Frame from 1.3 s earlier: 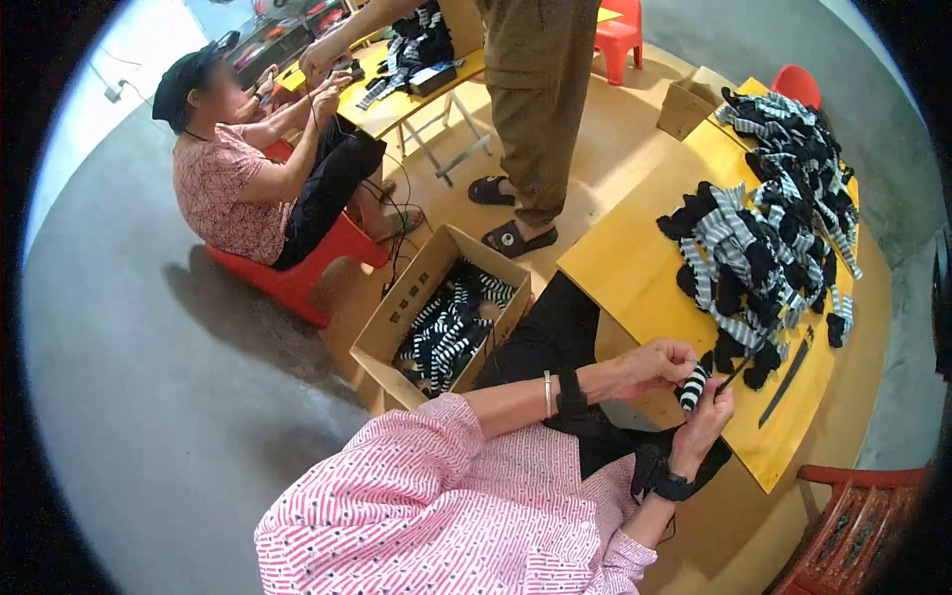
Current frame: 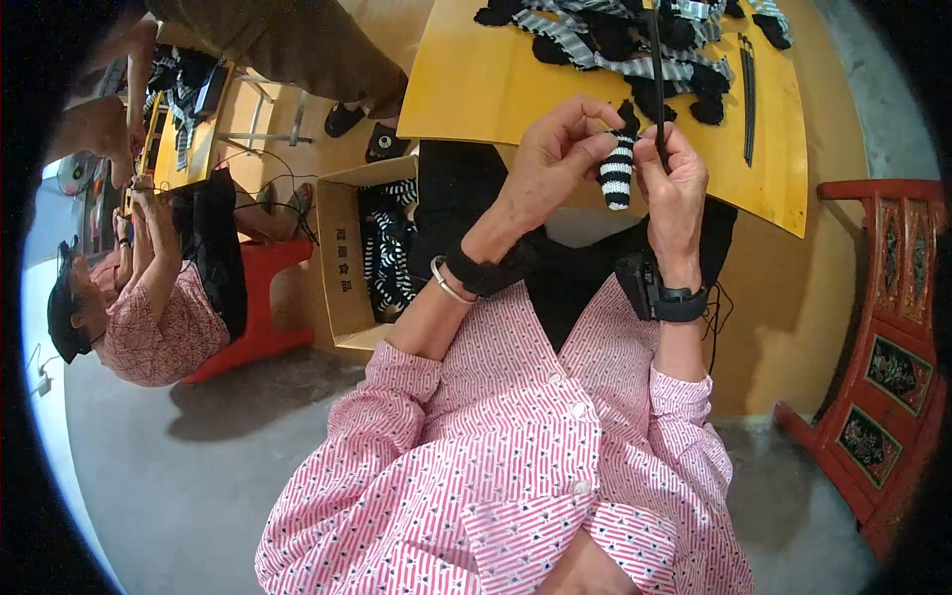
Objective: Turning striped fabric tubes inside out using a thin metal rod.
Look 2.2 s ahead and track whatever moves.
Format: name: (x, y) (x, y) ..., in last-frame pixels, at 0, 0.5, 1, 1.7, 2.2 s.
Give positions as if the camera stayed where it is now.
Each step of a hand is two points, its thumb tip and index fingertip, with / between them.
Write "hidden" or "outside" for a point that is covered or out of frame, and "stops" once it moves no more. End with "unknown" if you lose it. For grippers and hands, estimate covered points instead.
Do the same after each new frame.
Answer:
black-and-white striped fabric tube: (617, 164) (632, 177) (633, 201) (602, 170) (595, 136)
thin dark metal rod: (657, 86) (671, 89) (650, 92) (627, 85) (653, 86)
left hand: (611, 143)/(616, 121) (620, 160)/(625, 152) (619, 182)/(618, 194) (596, 184)/(622, 146) (565, 77)/(590, 102)
right hand: (637, 137)/(636, 149) (645, 135)/(645, 147) (631, 149)/(633, 159) (621, 137)/(615, 148) (633, 146)/(626, 141)

